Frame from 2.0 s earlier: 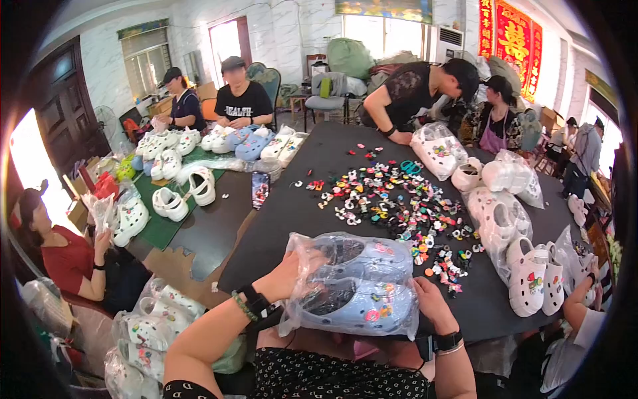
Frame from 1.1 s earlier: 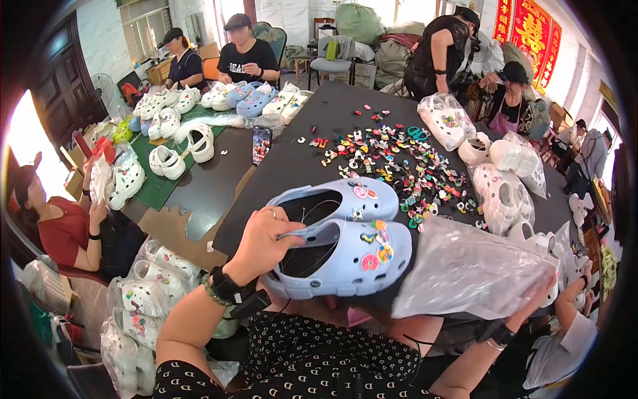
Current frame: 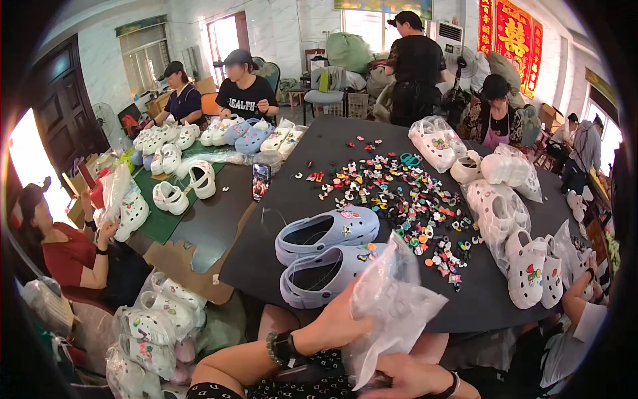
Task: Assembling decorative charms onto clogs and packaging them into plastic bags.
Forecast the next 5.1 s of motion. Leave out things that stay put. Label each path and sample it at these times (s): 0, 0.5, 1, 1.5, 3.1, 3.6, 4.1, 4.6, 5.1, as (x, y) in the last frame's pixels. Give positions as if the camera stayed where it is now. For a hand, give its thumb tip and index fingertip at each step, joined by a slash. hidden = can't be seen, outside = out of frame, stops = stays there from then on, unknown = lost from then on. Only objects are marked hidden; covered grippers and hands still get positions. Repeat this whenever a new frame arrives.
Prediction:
clear plastic bag: (391, 307) (351, 380) (354, 356) (394, 320) (311, 238) (316, 234) (321, 231) (328, 227) (323, 227)
left hand: (378, 310)/(379, 268) (345, 372)/(355, 376) (363, 345)/(387, 306) (336, 318)/(385, 315) (314, 231)/(308, 220) (317, 242)/(324, 230) (312, 223)/(318, 213) (322, 222)/(333, 201) (317, 225)/(331, 197)
right hand: (370, 384)/(366, 379) (373, 367)/(359, 351) (382, 367)/(377, 352) (402, 338)/(412, 328) (416, 295)/(417, 291) stops

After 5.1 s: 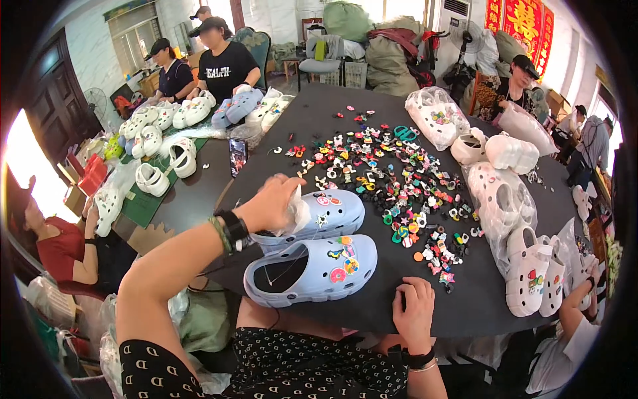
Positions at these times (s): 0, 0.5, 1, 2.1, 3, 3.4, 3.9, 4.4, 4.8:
round multicolored charm: (351, 265) (351, 265) (351, 265) (351, 262) (353, 277) (354, 280) (355, 277) (384, 240) hidden
left hand: (288, 210)/(303, 177) (285, 214)/(284, 207) (293, 214)/(287, 210) (320, 253)/(333, 254) (333, 272)/(345, 257) (334, 272)/(342, 258) (335, 270)/(343, 254) (336, 265)/(342, 253) (329, 274)/(324, 261)
right hand: (401, 294)/(403, 289) (401, 294)/(403, 289) (401, 295)/(403, 290) (368, 284)/(382, 266) (357, 251)/(364, 247) (413, 243)/(417, 236) (355, 290)/(356, 264) (388, 248)/(388, 238) (369, 283)/(390, 237)

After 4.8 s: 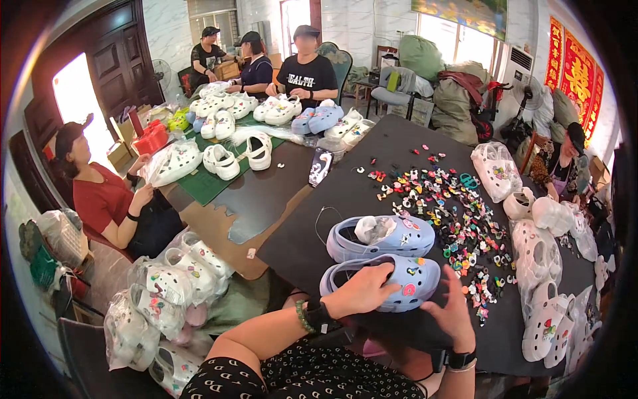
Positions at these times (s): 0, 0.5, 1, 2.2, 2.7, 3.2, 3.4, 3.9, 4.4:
light blue clog with donut charm: (384, 282) (367, 268) (367, 267) (365, 269) (313, 251) (243, 193) (251, 200) (238, 203) (238, 203)
light blue clog with pink charms: (382, 237) (382, 237) (387, 229) (389, 231) (344, 210) (252, 167) (253, 175) stops
clear plastic bag: (374, 229) (374, 229) (372, 211) (375, 220) (311, 190) (223, 154) (231, 177) (230, 169) (230, 169)
left hand: (399, 287)/(395, 276) (365, 253)/(362, 224) (386, 233)/(376, 215) (393, 244)/(377, 237) (327, 214)/(311, 206) (235, 165)/(227, 168) (231, 186)/(223, 186) (223, 252)/(217, 240) (179, 274)/(161, 270)
right hand: (423, 303)/(449, 267) (395, 307)/(413, 279) (412, 242)/(421, 223) (465, 244)/(464, 242) (479, 300)/(476, 293) (471, 314)/(472, 302) (469, 311)/(470, 301) (473, 306)/(474, 295) (473, 307)/(474, 296)

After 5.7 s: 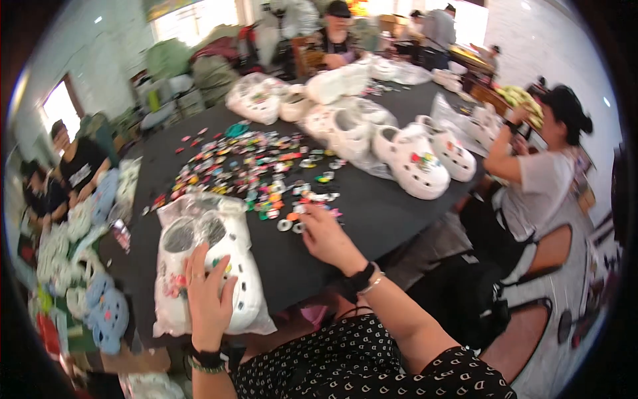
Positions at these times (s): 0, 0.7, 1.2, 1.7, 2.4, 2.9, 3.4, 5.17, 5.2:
bagged pair of white clogs: (209, 267) (212, 291) (179, 288) (170, 292) (318, 61) (340, 81) (330, 93) stops
white clog with sports charms: (411, 160) (411, 160) (411, 160) (411, 160) (411, 160) (411, 160) (411, 160) (422, 166) (420, 168)
white clog with colorful charms: (447, 148) (447, 148) (447, 148) (447, 148) hidden hidden (431, 149) (447, 140) (447, 139)
left hand: (229, 281)/(227, 265) (249, 280)/(246, 267) (258, 286)/(255, 271) (258, 296)/(255, 278) (222, 293)/(218, 280) stops
right hand: (309, 232)/(302, 216) (308, 230)/(303, 218) (301, 228)/(300, 208) (238, 228)/(239, 210) (394, 61)/(388, 68) (368, 113)/(379, 95) (441, 127)/(451, 126) (432, 140)/(437, 132) (433, 143)/(437, 134)

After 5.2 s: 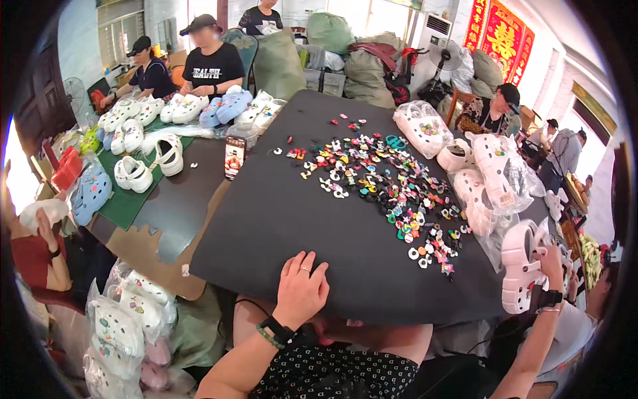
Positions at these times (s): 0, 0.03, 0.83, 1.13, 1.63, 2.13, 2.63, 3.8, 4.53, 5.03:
white clog with sports charms: (519, 267) (520, 268) (316, 277) (323, 272) (325, 273) (316, 273) (316, 272) (313, 272) (318, 273) (324, 271)
white clog with colorful charms: (539, 257) (541, 257) (343, 214) (336, 217) stops
green sports charm: hidden hidden (346, 277) (346, 280) (343, 280) (341, 279) (342, 280) (347, 280) (344, 275) (406, 239)
left hand: (324, 277)/(326, 265) (323, 276)/(325, 264) (272, 277)/(272, 259) (301, 268)/(297, 252) (323, 257)/(309, 249) (326, 263)/(313, 249) (326, 262)/(312, 251) (333, 265)/(315, 249) (325, 262)/(313, 247) (330, 259)/(311, 234)
right hand: (532, 251)/(537, 247) (533, 254)/(538, 249) (314, 234)/(316, 223) (386, 262)/(389, 249) (356, 305)/(381, 269) (350, 288)/(362, 270) (354, 282)/(359, 274) (340, 295)/(352, 268) (347, 283)/(351, 277) (411, 236)/(414, 236)

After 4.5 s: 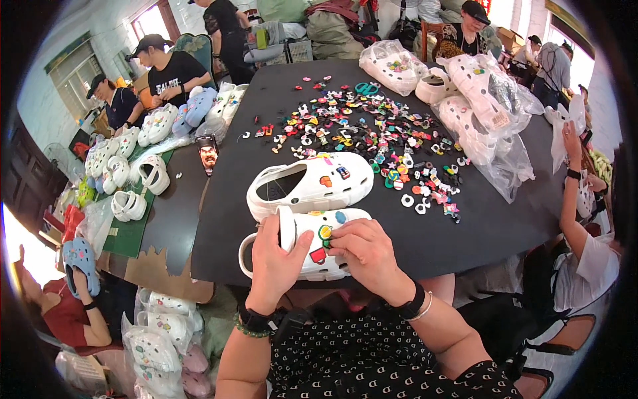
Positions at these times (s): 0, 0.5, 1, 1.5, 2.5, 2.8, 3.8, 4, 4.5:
white clog with sports charms: (307, 246) (314, 243) (314, 236) (306, 227) (306, 228) (306, 225) (314, 218) stops
white clog with colorful charms: (311, 185) (311, 185) (316, 177) (319, 173) (319, 176) (319, 175) (326, 166) stops
green sports charm: (328, 244) (391, 188) hidden hidden hidden hidden hidden hidden hidden
left hand: (306, 235)/(290, 222) (307, 231)/(281, 211) (315, 186)/(300, 174) (314, 191)/(297, 185) (316, 188)/(300, 184) (319, 187)/(303, 184) (333, 185)/(323, 177) (333, 185)/(323, 177) (326, 185)/(314, 181)
right hand: (334, 251)/(335, 245) (396, 184)/(398, 182) (345, 271)/(342, 205) (360, 223)/(361, 194) (343, 163)/(345, 161) (350, 156)/(348, 158) (356, 165)/(354, 147) (356, 161)/(353, 149) (352, 148)/(353, 146)

